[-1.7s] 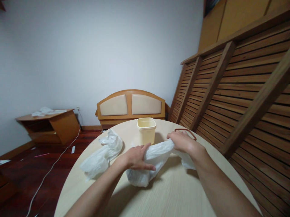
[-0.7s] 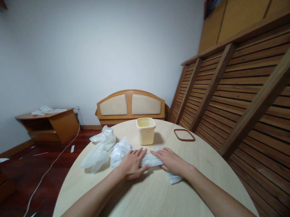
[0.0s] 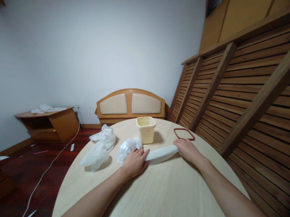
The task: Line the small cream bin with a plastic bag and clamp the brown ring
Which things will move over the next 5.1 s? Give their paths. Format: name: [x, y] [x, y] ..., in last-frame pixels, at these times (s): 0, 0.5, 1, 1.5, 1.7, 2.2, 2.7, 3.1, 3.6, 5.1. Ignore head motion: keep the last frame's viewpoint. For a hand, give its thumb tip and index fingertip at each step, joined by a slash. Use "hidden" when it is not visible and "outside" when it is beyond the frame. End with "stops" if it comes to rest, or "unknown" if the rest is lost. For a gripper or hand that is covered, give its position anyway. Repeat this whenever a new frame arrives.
white plastic bag with contents: [149, 156] [149, 158] [153, 157] [153, 160] [153, 160] [153, 159] [130, 148] [128, 148] stops
left hand: [150, 163]/[150, 151] [147, 164]/[151, 155] [152, 162]/[153, 157] [151, 163]/[151, 163] [153, 165]/[153, 158] [152, 163]/[151, 162] [148, 154]/[143, 159] [145, 152]/[141, 158] [153, 159]/[153, 144] [149, 156]/[148, 160]
right hand: [181, 148]/[175, 149] [184, 153]/[176, 151] [154, 167]/[150, 151] [156, 160]/[153, 160] [156, 160]/[153, 161] [156, 159]/[153, 157] [162, 155]/[166, 157] [167, 153]/[167, 155] [164, 154]/[168, 156] [159, 160]/[157, 145]

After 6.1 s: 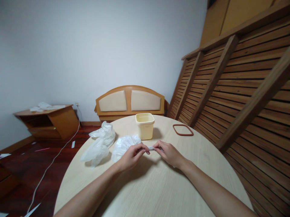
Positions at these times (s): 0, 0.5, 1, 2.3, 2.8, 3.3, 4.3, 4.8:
left hand: [146, 149]/[149, 153] [146, 147]/[147, 141] [146, 158]/[148, 153] [147, 150]/[149, 148] [148, 157]/[150, 150] [146, 156]/[149, 149] [146, 152]/[148, 146] [147, 154]/[151, 148]
right hand: [154, 149]/[153, 150] [151, 152]/[147, 149] [151, 156]/[150, 156] [150, 156]/[148, 157] [153, 155]/[150, 152] [154, 152]/[150, 151] [153, 150]/[149, 148] [153, 150]/[149, 149]

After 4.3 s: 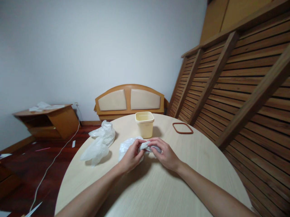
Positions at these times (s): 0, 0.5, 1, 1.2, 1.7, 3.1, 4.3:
white plastic bag with contents: [129, 146] [129, 146] [128, 146] [128, 146] [128, 145] [141, 151] [139, 151]
right hand: [152, 148]/[147, 147] [151, 149]/[148, 147] [149, 151]/[146, 148] [150, 150]/[147, 149] [150, 149]/[147, 147] [147, 157]/[144, 141] [150, 148]/[148, 146]

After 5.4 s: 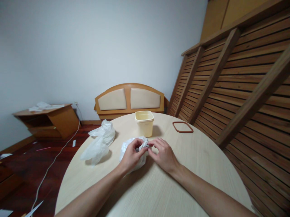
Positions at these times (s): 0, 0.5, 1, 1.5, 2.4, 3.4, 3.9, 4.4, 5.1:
white plastic bag with contents: [138, 152] [138, 154] [138, 153] [138, 153] [138, 154] [139, 155] [142, 154] [143, 158] [152, 150]
left hand: [149, 147]/[146, 145] [148, 147]/[147, 145] [147, 150]/[149, 147] [146, 152]/[145, 149] [148, 156]/[145, 153] [148, 152]/[144, 152] [146, 157]/[143, 140] [140, 144]/[141, 139] [144, 150]/[143, 140]
right hand: [150, 148]/[147, 146] [149, 148]/[147, 147] [149, 150]/[147, 152] [148, 150]/[147, 152] [151, 155]/[146, 156] [150, 152]/[152, 155] [156, 145]/[152, 143] [145, 172]/[139, 145] [154, 154]/[153, 142]

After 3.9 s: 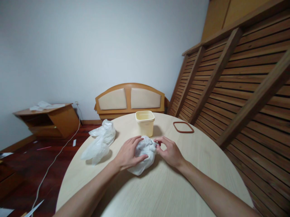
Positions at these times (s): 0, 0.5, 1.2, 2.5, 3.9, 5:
white plastic bag with contents: [144, 154] [144, 158] [153, 149] [208, 147] [203, 147] [203, 147]
empty translucent plastic bag: [100, 142] [100, 142] [100, 142] [100, 142] [110, 149] [140, 154]
left hand: [147, 157]/[145, 140] [141, 144]/[142, 139] [145, 150]/[144, 140] [144, 158]/[145, 151] [133, 148]/[132, 150] [141, 164]/[141, 163]
right hand: [158, 145]/[153, 143] [146, 172]/[141, 145] [156, 154]/[154, 142] [181, 142]/[184, 137] [162, 144]/[159, 136] [156, 145]/[153, 144]

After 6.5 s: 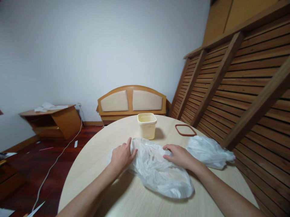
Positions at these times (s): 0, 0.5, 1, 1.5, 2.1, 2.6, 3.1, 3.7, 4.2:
empty translucent plastic bag: [156, 169] [164, 178] [165, 177] [161, 179] [167, 162] [163, 135] [168, 149] [166, 154] [165, 151]
small cream bin: [147, 126] [147, 126] [147, 126] [147, 126] [146, 120] [146, 124] [149, 125] [153, 124] [152, 125]
left hand: [135, 149]/[131, 139] [141, 158]/[150, 148] [134, 150]/[138, 148] [136, 152]/[138, 153] [140, 125]/[140, 119] [142, 124]/[142, 125] [147, 130]/[147, 130] [150, 136]/[150, 135] [149, 133]/[148, 133]
right hand: [165, 155]/[163, 150] [155, 168]/[150, 150] [156, 152]/[156, 155] [143, 167]/[138, 151] [160, 140]/[151, 138] [164, 112]/[156, 109] [156, 125]/[152, 126] [153, 129]/[148, 130] [164, 127]/[158, 124]

